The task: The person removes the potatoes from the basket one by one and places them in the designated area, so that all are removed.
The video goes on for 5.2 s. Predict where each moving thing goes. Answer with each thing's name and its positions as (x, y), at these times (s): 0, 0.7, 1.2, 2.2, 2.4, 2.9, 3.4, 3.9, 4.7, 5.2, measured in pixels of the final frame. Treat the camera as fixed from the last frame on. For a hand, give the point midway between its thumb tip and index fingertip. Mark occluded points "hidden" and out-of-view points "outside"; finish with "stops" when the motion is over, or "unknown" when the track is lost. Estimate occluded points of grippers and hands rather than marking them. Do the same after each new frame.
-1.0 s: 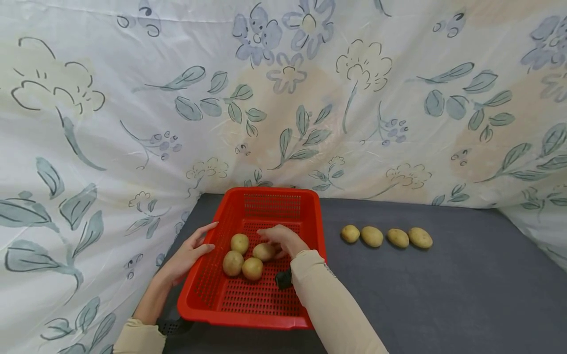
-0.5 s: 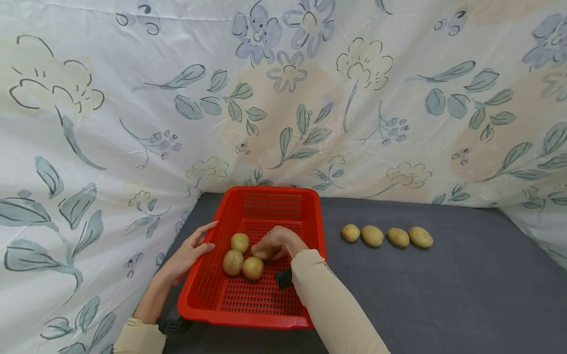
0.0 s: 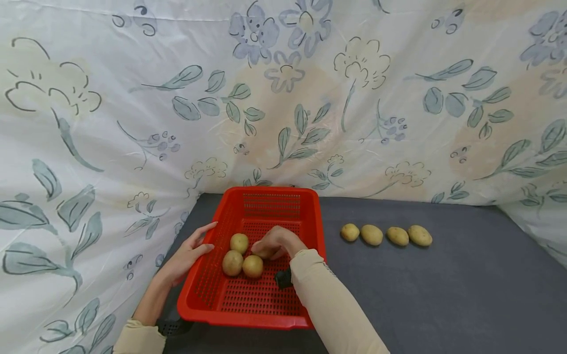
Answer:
pinkish-brown oval potato: (263, 251) (263, 235) (272, 220) (307, 198) (315, 197) (333, 204) (344, 216) (352, 230) (353, 249) (353, 253)
right hand: (257, 250) (257, 233) (267, 217) (301, 192) (310, 191) (330, 198) (342, 210) (352, 222) (350, 243) (349, 250)

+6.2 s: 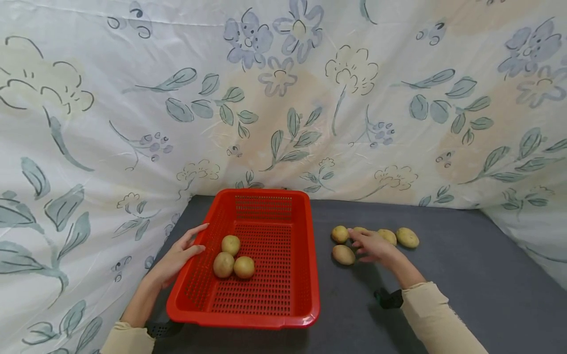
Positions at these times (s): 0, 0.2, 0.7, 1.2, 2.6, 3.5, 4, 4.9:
right hand: (352, 235) (357, 229) (360, 208) (349, 197) (291, 191) (251, 206) (242, 211) (240, 228)

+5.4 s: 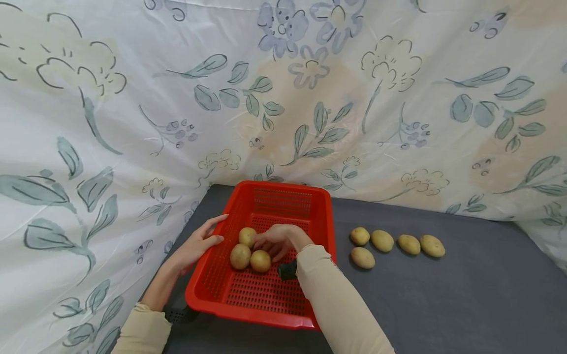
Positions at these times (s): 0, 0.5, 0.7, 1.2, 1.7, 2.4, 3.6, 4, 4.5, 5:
round golden potato: (260, 261) (260, 262) (260, 263) (262, 257) (266, 242) (280, 219) (319, 196) (337, 201) (358, 215) (380, 238)
right hand: (254, 245) (254, 263) (254, 263) (258, 256) (261, 242) (278, 215) (322, 189) (340, 194) (361, 209) (386, 231)

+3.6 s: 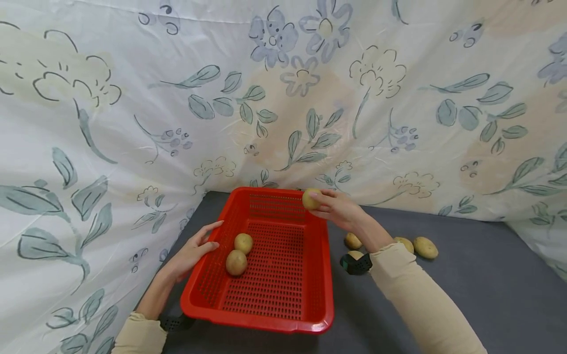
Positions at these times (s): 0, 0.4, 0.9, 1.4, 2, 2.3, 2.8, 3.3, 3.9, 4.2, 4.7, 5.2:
round golden potato: (312, 200) (330, 204) (350, 218) (372, 240) (384, 262) stops
right hand: (315, 193) (332, 197) (354, 212) (378, 233) (386, 256) (385, 260) (386, 256) (392, 252) (401, 250) (413, 245) (414, 232) (403, 219)

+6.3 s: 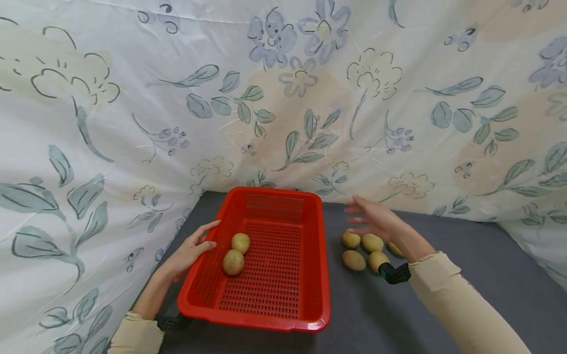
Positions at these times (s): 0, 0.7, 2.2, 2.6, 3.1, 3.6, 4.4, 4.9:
right hand: (352, 200) (331, 193) (270, 199) (256, 203) (250, 210) (243, 226) (235, 239) (240, 237)

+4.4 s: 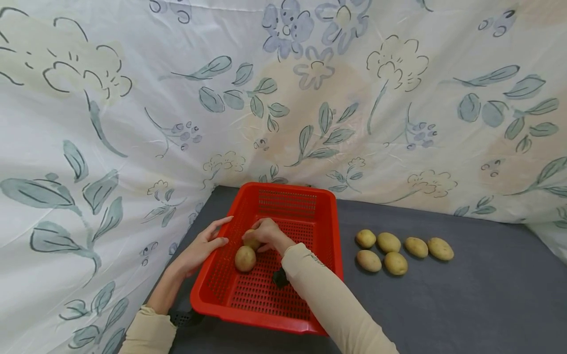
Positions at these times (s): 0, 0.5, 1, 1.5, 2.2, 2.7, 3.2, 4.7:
pale yellow potato: (252, 239) (255, 237) (264, 229) (280, 213) (307, 198) (335, 199) (365, 210) (423, 263)
right hand: (247, 236) (252, 234) (261, 224) (277, 208) (305, 191) (332, 191) (365, 203) (424, 255)

